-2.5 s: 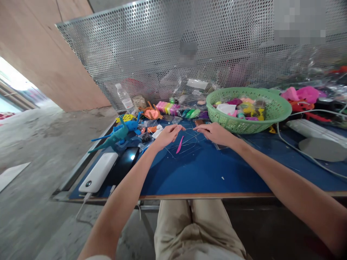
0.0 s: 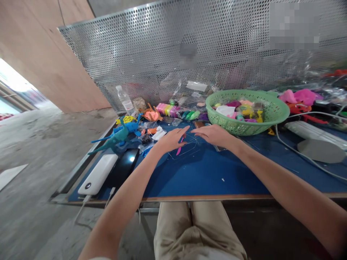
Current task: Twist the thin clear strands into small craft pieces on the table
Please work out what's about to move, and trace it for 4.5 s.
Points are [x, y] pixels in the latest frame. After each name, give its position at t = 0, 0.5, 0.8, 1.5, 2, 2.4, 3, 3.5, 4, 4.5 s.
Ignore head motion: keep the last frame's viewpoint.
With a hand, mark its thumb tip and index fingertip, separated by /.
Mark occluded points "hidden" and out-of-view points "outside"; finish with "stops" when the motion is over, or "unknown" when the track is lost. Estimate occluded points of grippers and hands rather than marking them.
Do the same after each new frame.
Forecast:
left hand: [186, 143]/[190, 129] [186, 143]/[186, 132] [179, 132]/[180, 135] [191, 147]/[194, 135] [191, 145]/[194, 139] [189, 144]/[190, 140] [181, 126]/[183, 130] [190, 127]/[191, 135] [191, 139]/[192, 129] [187, 139]/[189, 135]
right hand: [197, 134]/[190, 131] [200, 132]/[193, 131] [201, 131]/[195, 130] [198, 149]/[195, 139] [199, 148]/[197, 143] [204, 142]/[201, 143] [206, 122]/[202, 121] [190, 138]/[186, 128] [192, 142]/[191, 128] [191, 143]/[189, 132]

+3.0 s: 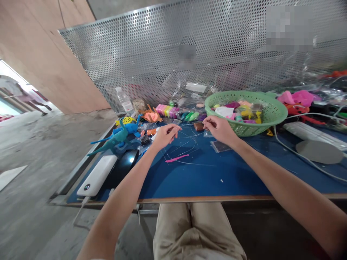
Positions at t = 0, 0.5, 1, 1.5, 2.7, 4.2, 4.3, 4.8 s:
left hand: [180, 128]/[182, 131] [189, 129]/[190, 136] [190, 140]/[191, 130] [186, 141]/[188, 136] [187, 141]/[187, 142] [186, 141]/[187, 140] [186, 140]/[187, 139] [189, 135]/[187, 139]
right hand: [205, 123]/[201, 123] [189, 139]/[185, 129] [191, 143]/[190, 129] [190, 144]/[189, 133] [189, 144]/[188, 139] [189, 144]/[187, 138] [189, 143]/[188, 139] [189, 138]/[187, 133]

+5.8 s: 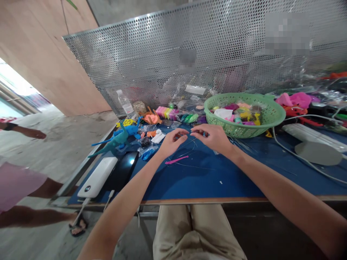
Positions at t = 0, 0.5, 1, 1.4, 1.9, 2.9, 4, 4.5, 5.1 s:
thin clear strands: [189, 140] [203, 137] [188, 142] [185, 142] [189, 141] [189, 146] stops
left hand: [189, 137]/[189, 134] [200, 141]/[206, 141] [184, 150]/[183, 151] [186, 146]/[183, 147] [186, 140]/[188, 140] [190, 146]/[187, 154] [189, 144]/[189, 153] [189, 145]/[188, 152] [188, 146]/[186, 146]
right hand: [192, 134]/[191, 132] [202, 118]/[201, 121] [195, 139]/[189, 138] [190, 141]/[186, 139] [193, 132]/[189, 131] [191, 144]/[187, 143] [193, 140]/[189, 140] stops

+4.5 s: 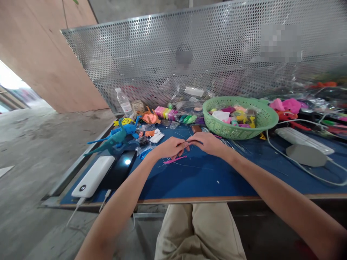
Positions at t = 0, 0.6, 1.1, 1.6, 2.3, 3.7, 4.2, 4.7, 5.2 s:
left hand: [189, 144]/[187, 152] [188, 146]/[185, 146] [186, 143]/[185, 144] [187, 148]/[185, 148] [186, 143]/[188, 142] [185, 143]/[187, 143] [187, 140]/[184, 138] stops

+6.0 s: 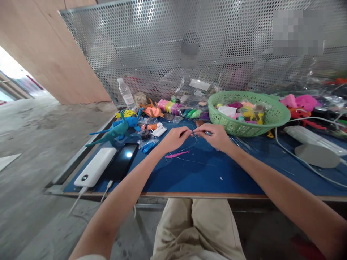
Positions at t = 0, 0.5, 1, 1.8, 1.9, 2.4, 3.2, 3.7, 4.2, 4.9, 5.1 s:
left hand: [191, 131]/[191, 136] [193, 134]/[192, 140] [193, 133]/[192, 140] [193, 134]/[194, 140] [193, 134]/[194, 140] [194, 133]/[194, 139] [196, 132]/[195, 139] [192, 134]/[190, 140] [191, 134]/[189, 140] [191, 141]/[191, 139] [191, 143]/[191, 142]

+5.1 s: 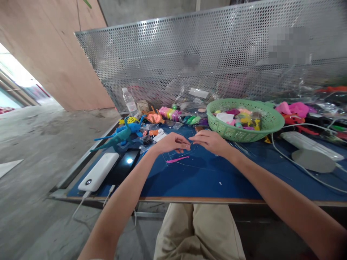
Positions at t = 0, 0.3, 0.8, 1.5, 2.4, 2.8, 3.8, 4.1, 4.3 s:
thin clear strands: [190, 145] [189, 146] [190, 146] [192, 144] [184, 138] [187, 139] [184, 141] [191, 143] [193, 145]
left hand: [191, 148]/[191, 147] [190, 148]/[189, 149] [187, 144]/[188, 144] [189, 142]/[190, 143] [172, 120]/[175, 124] [178, 123]/[182, 129] [177, 129]/[175, 131] [190, 140]/[190, 132] [190, 143]/[190, 141]
right hand: [195, 143]/[189, 140] [193, 145]/[189, 144] [194, 143]/[191, 144] [195, 140]/[193, 142] [200, 133]/[197, 133] [198, 133]/[191, 133] [199, 136]/[197, 140] stops

